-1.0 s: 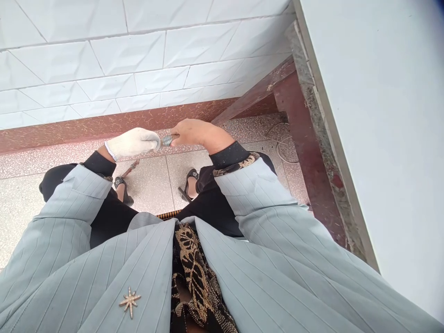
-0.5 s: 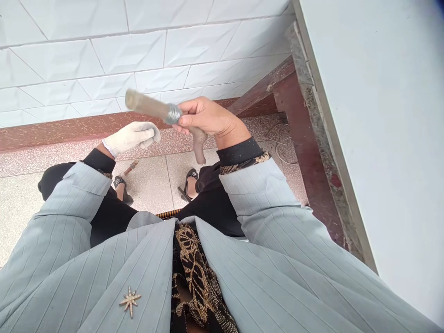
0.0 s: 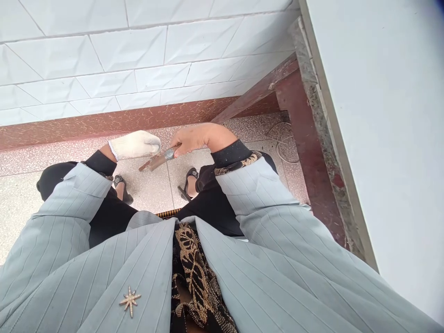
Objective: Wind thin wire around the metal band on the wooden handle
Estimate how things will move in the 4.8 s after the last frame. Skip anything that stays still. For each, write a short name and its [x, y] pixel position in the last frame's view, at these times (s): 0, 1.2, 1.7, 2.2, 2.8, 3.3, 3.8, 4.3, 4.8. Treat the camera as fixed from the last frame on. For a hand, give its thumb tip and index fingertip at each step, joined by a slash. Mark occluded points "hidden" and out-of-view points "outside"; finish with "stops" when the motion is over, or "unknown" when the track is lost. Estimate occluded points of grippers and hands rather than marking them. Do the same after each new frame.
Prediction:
wooden handle with wire-wrapped band: [171, 153] [169, 149] [175, 106] [170, 145] [170, 127] [186, 102] [171, 147] [180, 100] hidden
coil of thin wire: [157, 145] [148, 128] [156, 135] [150, 127] [153, 134] [155, 136] [156, 144] [161, 146] [153, 140]
small brown stick: [145, 166] [139, 153] [147, 159] [135, 162] [146, 155] [148, 157] [153, 160] [144, 163] [135, 166]
left hand: [158, 150]/[153, 154] [148, 131]/[150, 136] [156, 138]/[156, 143] [150, 131]/[153, 137] [154, 136]/[153, 144] [159, 138]/[157, 145] [153, 145]/[152, 150] [161, 147]/[161, 154] [152, 143]/[154, 147]
right hand: [176, 155]/[179, 156] [172, 158]/[173, 156] [171, 113]/[175, 115] [170, 154]/[168, 151] [172, 134]/[175, 134] [186, 111]/[186, 115] [174, 150]/[177, 148] [172, 108]/[181, 114] unknown

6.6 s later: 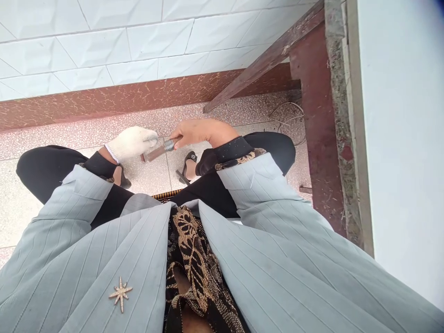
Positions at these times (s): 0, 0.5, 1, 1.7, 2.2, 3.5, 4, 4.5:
wooden handle with wire-wrapped band: hidden [159, 117] [164, 162] [158, 132] [164, 134] [168, 112] [168, 157] [167, 112]
coil of thin wire: [154, 141] [149, 155] [141, 152] [147, 157] hidden [152, 152] [148, 151] [152, 150]
small brown stick: [144, 157] [133, 140] [128, 141] [138, 146] hidden [155, 163] [150, 161] [156, 161]
left hand: [152, 142]/[151, 147] [147, 157]/[151, 161] [140, 151]/[143, 153] [148, 156]/[149, 161] unknown

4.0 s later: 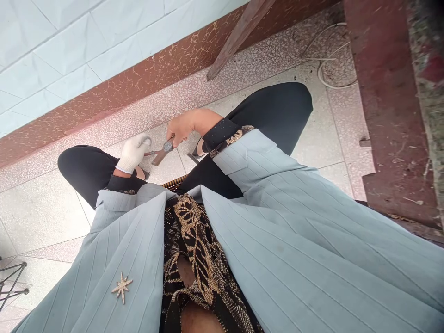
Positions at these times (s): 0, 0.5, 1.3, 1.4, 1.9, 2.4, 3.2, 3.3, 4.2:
wooden handle with wire-wrapped band: [169, 145] [154, 97] [157, 124] [152, 96] [167, 146] [152, 127] [154, 131] [151, 119] [163, 141]
left hand: [147, 142]/[150, 146] [150, 141]/[153, 145] [147, 138]/[150, 142] [150, 141]/[153, 145] [147, 141]/[151, 144] [149, 136]/[149, 142] [143, 133]/[145, 139] stops
right hand: [174, 146]/[173, 146] [156, 109]/[152, 108] [159, 129]/[157, 131] [150, 104]/[145, 105] [173, 147]/[174, 147] [156, 132]/[157, 136] [160, 136]/[153, 138] [153, 126]/[147, 127] [169, 143]/[162, 146]

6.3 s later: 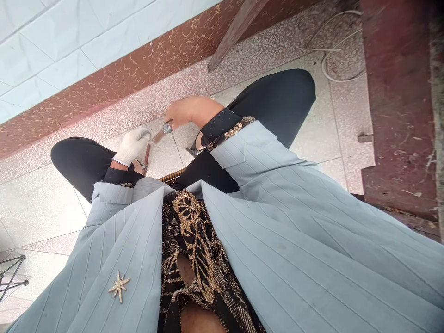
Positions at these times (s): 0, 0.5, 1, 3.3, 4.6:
wooden handle with wire-wrapped band: hidden [148, 80] [165, 128] [153, 120] [157, 114]
small brown stick: [147, 154] [148, 154] [145, 143] [145, 154] [158, 145]
left hand: [147, 138]/[149, 142] [147, 128]/[147, 133] [141, 132]/[146, 135] [147, 129]/[147, 136] [150, 138]/[152, 143]

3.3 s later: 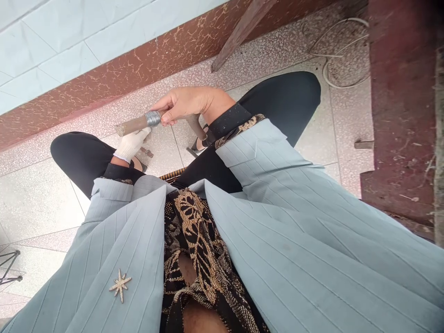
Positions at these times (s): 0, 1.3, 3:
small brown stick: [146, 152] [160, 143] [153, 125]
left hand: [149, 127]/[148, 134] [152, 135]/[154, 141] [145, 123]/[147, 131]
right hand: [163, 124]/[146, 122] [167, 117]/[161, 117] [159, 120]/[141, 112]

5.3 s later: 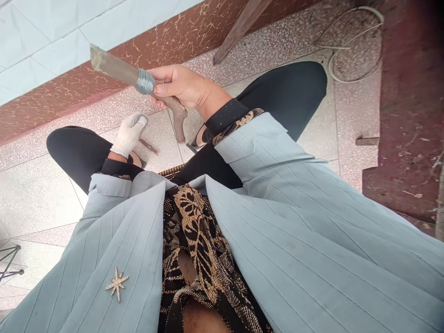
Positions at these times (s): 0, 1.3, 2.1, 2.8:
wooden handle with wire-wrapped band: [147, 83] [161, 96] [153, 92] [155, 105]
right hand: [151, 96]/[135, 86] [169, 105]/[160, 104] [159, 100]/[148, 96] [161, 115]/[144, 109]

